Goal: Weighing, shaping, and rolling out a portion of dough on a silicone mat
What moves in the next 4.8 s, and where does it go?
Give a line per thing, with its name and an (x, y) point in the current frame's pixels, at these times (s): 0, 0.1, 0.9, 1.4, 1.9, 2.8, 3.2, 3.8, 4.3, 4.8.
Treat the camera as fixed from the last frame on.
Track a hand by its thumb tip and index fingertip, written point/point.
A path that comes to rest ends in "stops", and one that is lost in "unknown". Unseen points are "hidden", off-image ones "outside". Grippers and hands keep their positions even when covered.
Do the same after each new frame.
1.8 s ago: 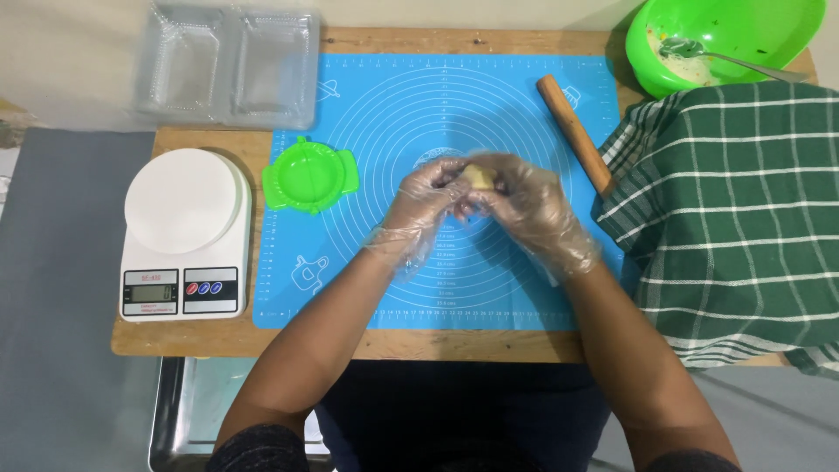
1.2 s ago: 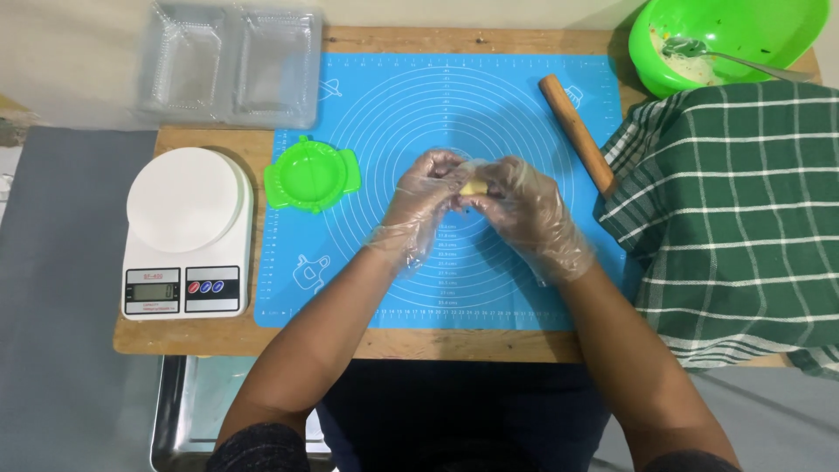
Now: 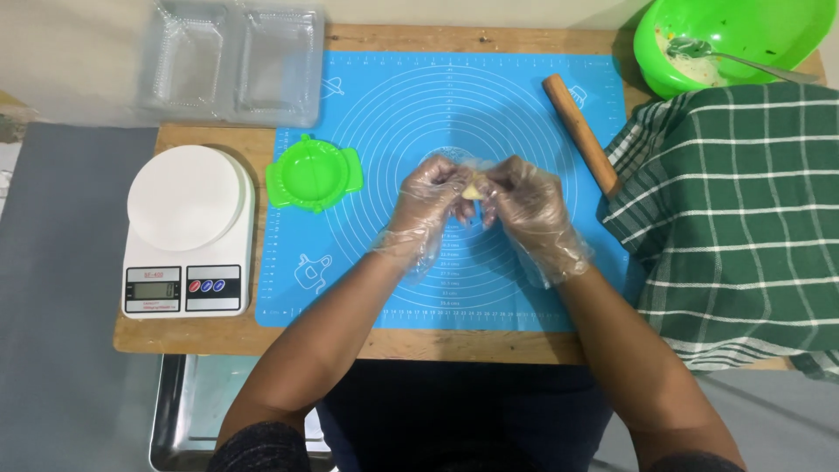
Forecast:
left hand: (472, 169)/(463, 177) (474, 169)/(467, 176) (471, 170)/(468, 158) (470, 165)/(462, 168) (469, 162)/(469, 161) (467, 166)/(473, 167) (469, 169)/(465, 177) (460, 168)/(465, 170) (466, 172)/(472, 179) (464, 168)/(473, 188)
right hand: (465, 181)/(471, 174) (476, 177)/(480, 174) (470, 178)/(476, 155) (460, 187)/(461, 175) (466, 187)/(477, 160) (483, 172)/(489, 166) (476, 186)/(479, 180) (479, 177)/(484, 167) (470, 183)/(477, 183) (473, 191)/(483, 182)

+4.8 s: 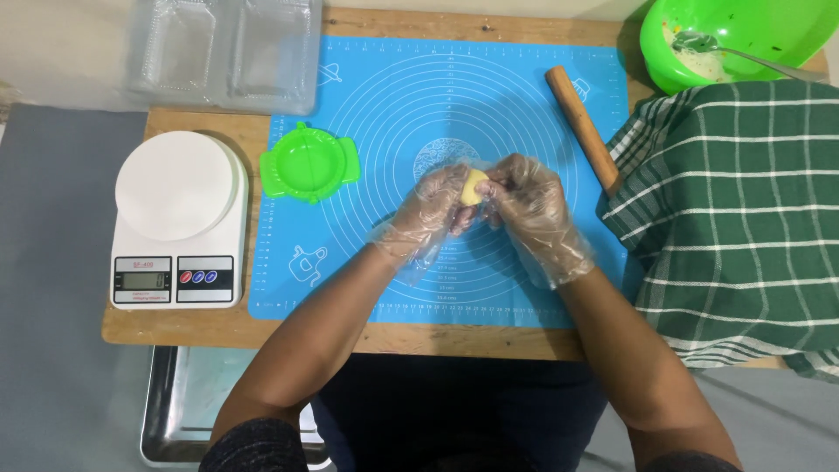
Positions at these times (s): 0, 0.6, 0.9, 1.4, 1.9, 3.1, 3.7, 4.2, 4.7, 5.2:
yellow dough piece: (473, 186) (464, 173) (474, 173) (478, 173) (476, 175) (486, 173) (480, 174) (482, 179) (483, 174) (479, 181)
left hand: (464, 162)/(473, 182) (468, 162)/(469, 169) (488, 177)/(481, 160) (492, 179)/(479, 169) (486, 185)/(474, 174) (486, 175)/(478, 162) (484, 174)/(476, 163) (476, 172)/(473, 166) (488, 180)/(474, 164) (483, 170)/(473, 161)
right hand: (472, 185)/(483, 177) (472, 182)/(479, 151) (456, 182)/(468, 152) (475, 174)/(485, 164) (470, 178)/(480, 168) (480, 164)/(486, 161) (470, 173)/(487, 149) (470, 173)/(484, 160) (470, 173)/(481, 151) (467, 182)/(476, 160)

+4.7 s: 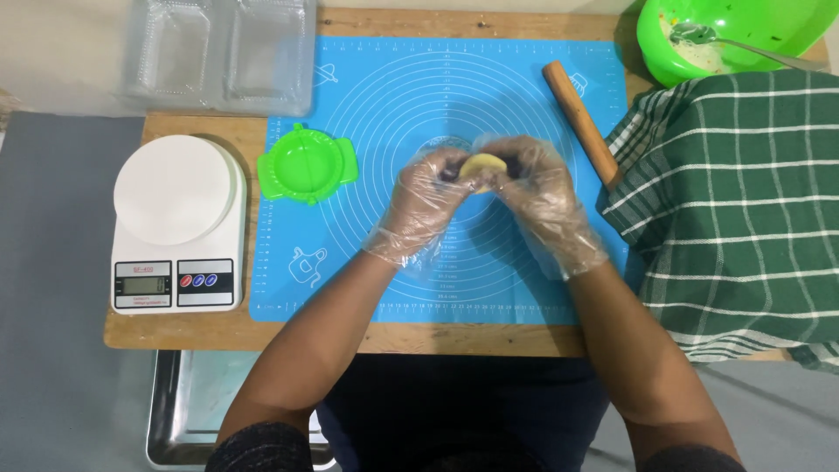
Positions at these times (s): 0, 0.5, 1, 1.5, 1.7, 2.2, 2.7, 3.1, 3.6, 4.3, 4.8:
left hand: (488, 175)/(474, 160) (483, 165)/(472, 156) (479, 180)/(477, 168) (472, 165)/(465, 151) (495, 176)/(477, 149) (476, 166)/(467, 156) (478, 169)/(472, 160) (476, 166)/(467, 158) (480, 175)/(468, 168) (484, 176)/(475, 170) (472, 167)/(467, 157)
right hand: (469, 169)/(480, 146) (467, 178)/(476, 155) (483, 161)/(490, 158) (483, 162)/(492, 161) (469, 163)/(482, 154) (467, 173)/(480, 152) (471, 170)/(483, 153) (474, 171)/(485, 163) stops

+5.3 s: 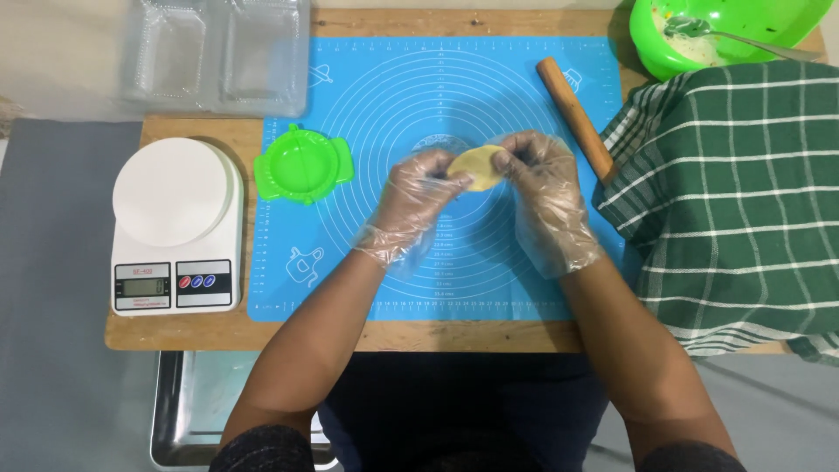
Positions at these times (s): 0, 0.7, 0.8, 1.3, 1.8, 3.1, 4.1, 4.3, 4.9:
left hand: (475, 176)/(467, 167) (474, 171)/(468, 161) (477, 175)/(472, 164) (483, 176)/(466, 154) (479, 173)/(464, 150) (472, 174)/(464, 171) (462, 169)/(457, 162) (462, 161)/(458, 157) (470, 165)/(462, 164)
right hand: (482, 149)/(490, 147) (470, 171)/(485, 157) (471, 167)/(484, 157) (453, 168)/(468, 154) (461, 169)/(471, 158) (463, 173)/(473, 160) (478, 159)/(485, 153) (473, 169)/(480, 159) (463, 168)/(473, 155)

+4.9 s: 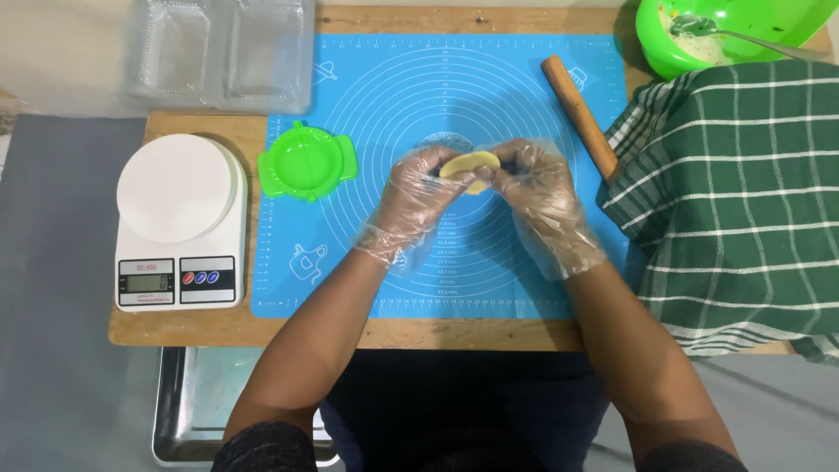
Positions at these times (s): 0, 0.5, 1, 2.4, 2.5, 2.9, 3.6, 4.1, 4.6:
left hand: (473, 164)/(465, 163) (469, 163)/(466, 161) (481, 173)/(470, 165) (474, 167)/(462, 160) (474, 171)/(462, 162) (465, 174)/(461, 165) (470, 173)/(465, 163) (485, 181)/(469, 156) (463, 167)/(463, 158)
right hand: (466, 167)/(477, 154) (473, 166)/(490, 164) (471, 168)/(482, 160) (470, 165)/(481, 153) (474, 162)/(484, 159) (476, 163)/(488, 160) (471, 165)/(483, 154) (478, 159)/(488, 154) (485, 153)/(494, 151)

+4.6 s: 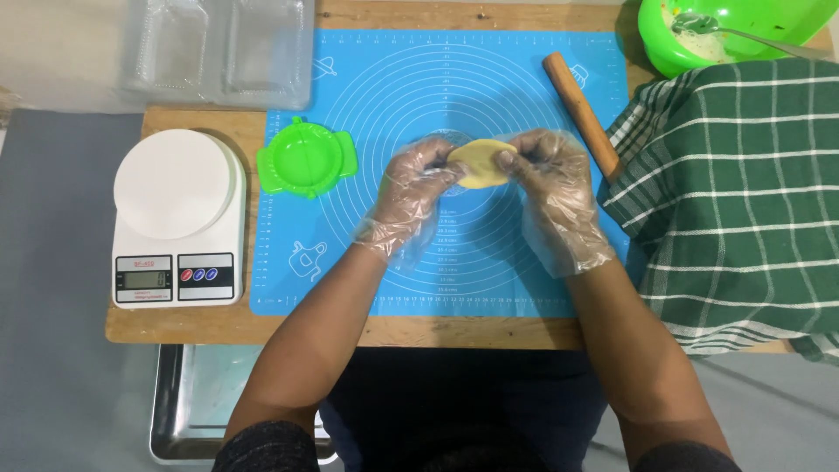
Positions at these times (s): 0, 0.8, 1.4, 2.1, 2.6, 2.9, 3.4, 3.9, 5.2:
yellow dough piece: (481, 163) (469, 170) (476, 165) (473, 166) (472, 160) (471, 164) (478, 168) (468, 175) (520, 120)
left hand: (465, 163)/(465, 154) (477, 174)/(468, 165) (477, 172)/(470, 153) (463, 159)/(459, 160) (475, 163)/(463, 156) (474, 165)/(461, 155) (481, 172)/(471, 163) (466, 166)/(457, 159) (392, 107)/(393, 97)
right hand: (488, 149)/(496, 148) (472, 161)/(482, 150) (486, 148)/(493, 148) (489, 149)/(496, 147) (477, 156)/(487, 154) (472, 156)/(483, 152) (475, 155)/(485, 153) (469, 162)/(477, 160) (522, 124)/(531, 122)

